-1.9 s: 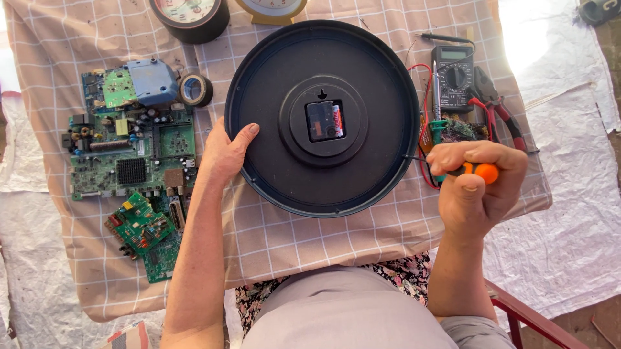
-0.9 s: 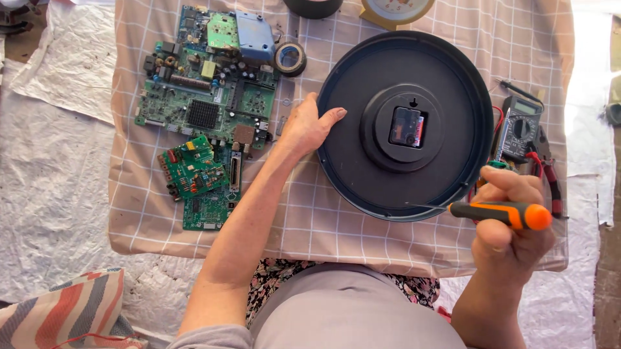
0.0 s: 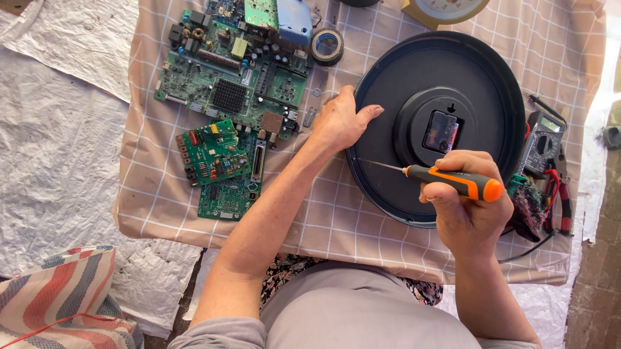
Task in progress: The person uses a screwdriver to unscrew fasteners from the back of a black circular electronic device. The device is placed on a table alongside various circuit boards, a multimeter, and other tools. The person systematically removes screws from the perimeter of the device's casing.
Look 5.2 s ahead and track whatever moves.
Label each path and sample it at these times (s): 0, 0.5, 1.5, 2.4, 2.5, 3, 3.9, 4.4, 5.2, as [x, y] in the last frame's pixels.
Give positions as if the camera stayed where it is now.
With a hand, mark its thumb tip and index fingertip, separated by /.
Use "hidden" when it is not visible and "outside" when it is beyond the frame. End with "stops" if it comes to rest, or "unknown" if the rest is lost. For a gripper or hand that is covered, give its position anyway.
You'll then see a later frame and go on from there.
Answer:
orange and black screwdriver: [437, 176] [428, 175] [428, 174] [426, 174] [417, 165] [403, 163] [405, 168] [405, 165] [402, 169]
right hand: [430, 178]/[444, 168] [419, 179]/[433, 170] [421, 182]/[436, 166] [410, 174]/[435, 163] [400, 171]/[431, 149] [427, 181]/[412, 147] [406, 191]/[413, 159] [432, 181]/[406, 153] [407, 195]/[406, 164]

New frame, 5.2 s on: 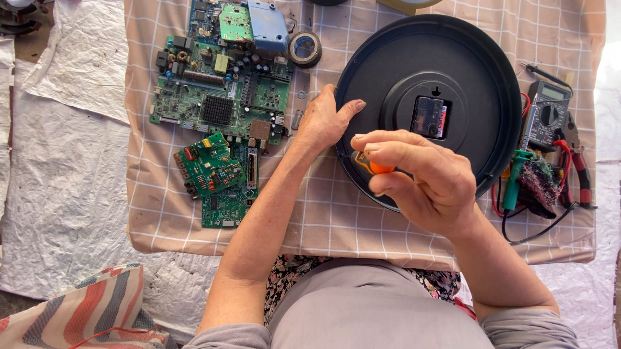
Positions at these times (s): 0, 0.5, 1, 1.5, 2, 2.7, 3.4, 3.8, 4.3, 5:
orange and black screwdriver: [368, 161] [369, 160] [364, 165] [371, 161] [374, 160] [382, 156] [384, 159] [379, 151] [385, 157] [385, 156]
right hand: [375, 186]/[372, 155] [369, 187]/[386, 156] [376, 190]/[368, 162] [387, 178]/[377, 157] [373, 182]/[385, 158] [377, 179]/[407, 158] [377, 186]/[412, 151] [404, 165]/[384, 138] [379, 180]/[397, 153] [376, 181]/[397, 157]

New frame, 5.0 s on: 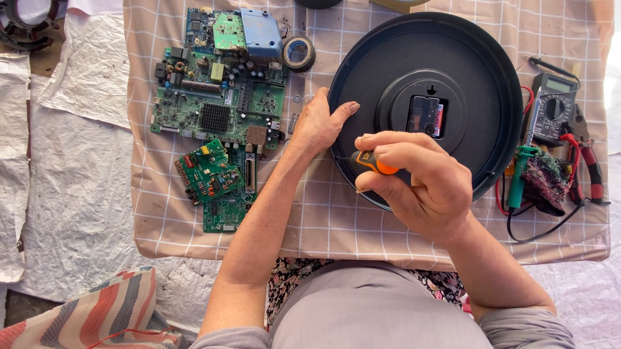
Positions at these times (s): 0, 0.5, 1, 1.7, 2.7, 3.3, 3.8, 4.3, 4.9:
right hand: [362, 185]/[382, 161] [374, 183]/[409, 152] [371, 178]/[364, 150] [373, 179]/[364, 156] [368, 183]/[376, 162] [369, 183]/[391, 161] [366, 187]/[391, 159] [377, 179]/[369, 154] [377, 180]/[366, 153]

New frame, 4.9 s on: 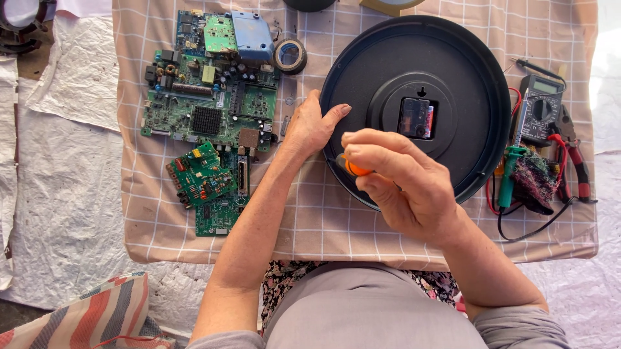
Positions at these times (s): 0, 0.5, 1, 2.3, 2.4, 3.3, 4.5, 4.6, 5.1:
right hand: [367, 181]/[356, 155] [355, 183]/[372, 157] [348, 183]/[383, 153] [355, 181]/[383, 152] [357, 178]/[391, 150] [375, 171]/[358, 144] [369, 185]/[377, 158] [366, 176]/[360, 156] [362, 186]/[367, 159]

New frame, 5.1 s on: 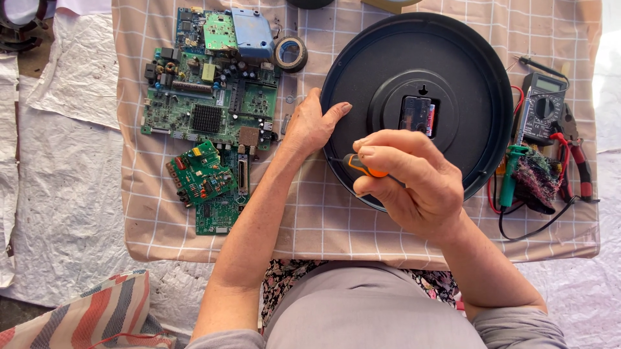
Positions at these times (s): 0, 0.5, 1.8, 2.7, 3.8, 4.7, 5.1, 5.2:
right hand: [361, 185]/[367, 158] [359, 185]/[397, 152] [359, 186]/[382, 163] [373, 174]/[365, 154] [361, 185]/[385, 158] [379, 171]/[371, 148] [368, 183]/[381, 156] [374, 181]/[374, 153]

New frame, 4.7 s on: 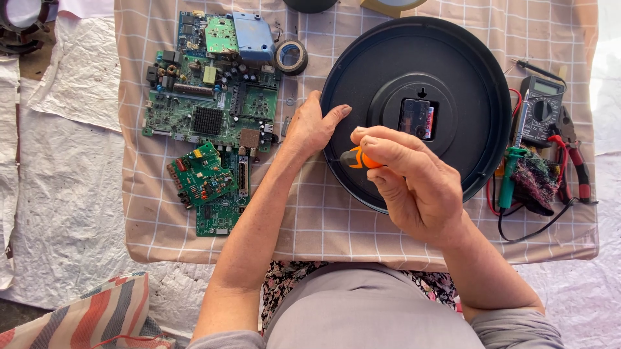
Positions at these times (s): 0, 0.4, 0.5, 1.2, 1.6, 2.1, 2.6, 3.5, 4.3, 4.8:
right hand: [378, 172]/[370, 149] [367, 183]/[381, 156] [374, 181]/[373, 154] [378, 172]/[363, 140] [359, 193]/[395, 154] [373, 175]/[373, 148] [386, 168]/[374, 141] [374, 176]/[383, 144] [364, 187]/[389, 151] [383, 169]/[374, 138]

